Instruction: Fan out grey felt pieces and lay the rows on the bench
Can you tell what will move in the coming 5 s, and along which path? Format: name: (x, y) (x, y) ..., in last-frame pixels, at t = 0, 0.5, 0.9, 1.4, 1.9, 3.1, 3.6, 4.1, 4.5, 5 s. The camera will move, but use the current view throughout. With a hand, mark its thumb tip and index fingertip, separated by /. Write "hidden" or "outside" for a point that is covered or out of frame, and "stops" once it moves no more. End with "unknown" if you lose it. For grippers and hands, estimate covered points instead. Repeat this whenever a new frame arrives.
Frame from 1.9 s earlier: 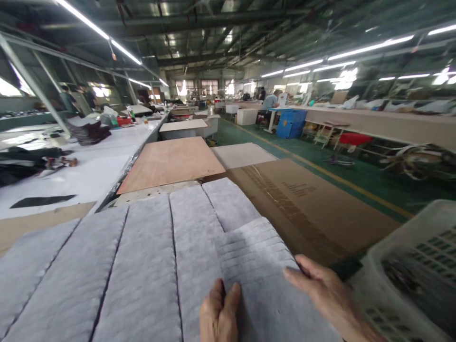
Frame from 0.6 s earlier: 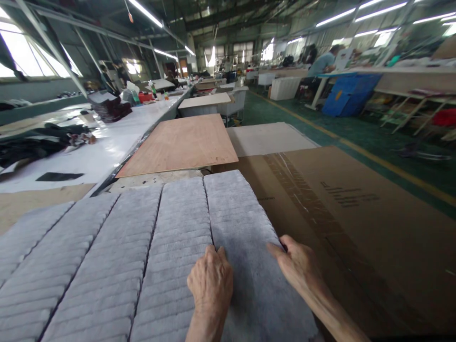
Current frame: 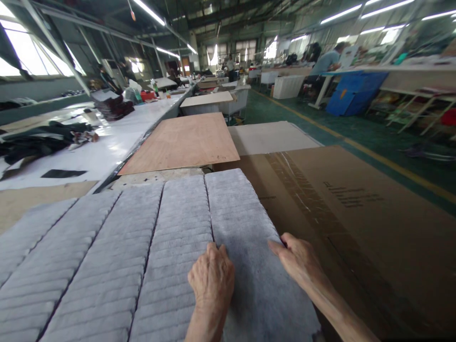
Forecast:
fanned stack of grey felt pieces: (256, 276) (256, 274) (257, 275) (259, 272) (257, 270) (257, 263) (256, 263) (256, 263) (257, 264) (259, 269)
left hand: (218, 248)/(218, 259) (218, 247)/(219, 258) (222, 248)/(218, 257) (275, 286)/(252, 247) (274, 291)/(253, 249) (274, 289)/(253, 247) (214, 216)/(216, 211) (214, 211)/(214, 213) (214, 211)/(213, 214) (271, 316)/(249, 264)
right hand: (271, 241)/(278, 252) (271, 239)/(277, 251) (273, 242)/(279, 247) (263, 228)/(264, 216) (254, 220)/(257, 217) (253, 223)/(256, 225) stops

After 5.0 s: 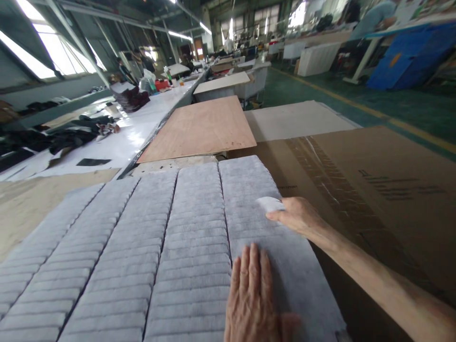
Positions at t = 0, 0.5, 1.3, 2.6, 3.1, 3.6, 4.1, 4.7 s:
fanned stack of grey felt pieces: (276, 260) (276, 270) (276, 269) (276, 273) stops
left hand: (289, 309)/(266, 254) (296, 315)/(270, 258) (235, 250)/(238, 236) (259, 287)/(258, 280) (262, 311)/(269, 314) (241, 246)/(243, 234) (236, 243)/(228, 249) (232, 243)/(230, 251)
right hand: (270, 213)/(275, 215) (296, 232)/(293, 223) (297, 242)/(292, 230) (292, 236)/(301, 247) (293, 238)/(301, 247) (295, 239)/(288, 223) (293, 235)/(313, 246) (293, 235)/(312, 245)

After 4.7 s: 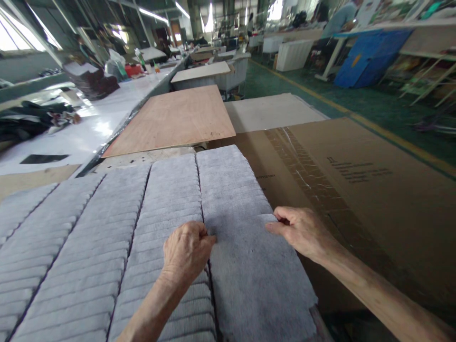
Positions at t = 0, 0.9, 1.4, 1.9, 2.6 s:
left hand: (209, 237)/(206, 246) (207, 230)/(201, 240) (208, 232)/(203, 239) (208, 230)/(206, 221) (207, 230)/(203, 238)
right hand: (269, 223)/(286, 230) (267, 219)/(285, 230) (267, 221)/(281, 227) (266, 220)/(265, 207) (267, 220)/(287, 231)

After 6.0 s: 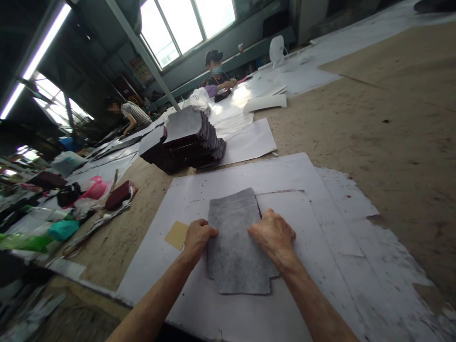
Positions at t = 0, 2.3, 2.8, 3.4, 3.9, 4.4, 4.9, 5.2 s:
stack of notched grey felt pieces: (237, 243) (252, 229) (252, 241) (251, 248) (254, 249) (252, 247) (251, 248) (250, 244)
left hand: (214, 232)/(211, 231) (234, 208)/(234, 204) (231, 215)/(227, 209) (251, 267)/(246, 228) (237, 237)/(234, 223) (224, 231)/(219, 238) (225, 231)/(219, 238) (225, 231)/(223, 221)

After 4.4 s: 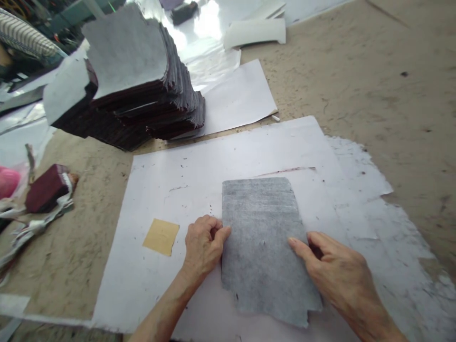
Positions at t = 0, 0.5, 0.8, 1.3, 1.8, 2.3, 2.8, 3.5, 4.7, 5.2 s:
left hand: (224, 227)/(219, 237) (225, 227)/(219, 238) (225, 227)/(221, 216) (227, 226)/(219, 231) (226, 224)/(217, 232) (226, 224)/(219, 226) (225, 223)/(226, 208) (226, 220)/(216, 229) (225, 222)/(217, 229) (224, 222)/(227, 205)
right hand: (294, 235)/(316, 260) (293, 234)/(314, 259) (297, 231)/(296, 213) (294, 230)/(307, 245) (295, 230)/(306, 247) (297, 229)/(305, 232) (294, 224)/(295, 218) (298, 225)/(305, 241) (296, 227)/(306, 243) (297, 223)/(284, 203)

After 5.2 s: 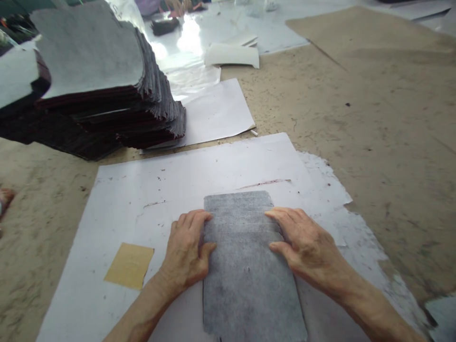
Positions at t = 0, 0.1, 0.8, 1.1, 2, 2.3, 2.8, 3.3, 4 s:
left hand: (207, 241)/(210, 221) (206, 241)/(211, 219) (209, 240)/(200, 249) (209, 242)/(197, 253) (207, 247)/(195, 255) (209, 247)/(195, 255) (207, 248)/(199, 257) (248, 271)/(227, 230) (227, 251)/(223, 224)
right hand: (278, 236)/(266, 216) (277, 236)/(265, 219) (282, 240)/(286, 249) (278, 239)/(289, 253) (278, 243)/(291, 256) (280, 244)/(295, 257) (277, 244)/(288, 253) (252, 256)/(255, 223) (261, 233)/(261, 218)

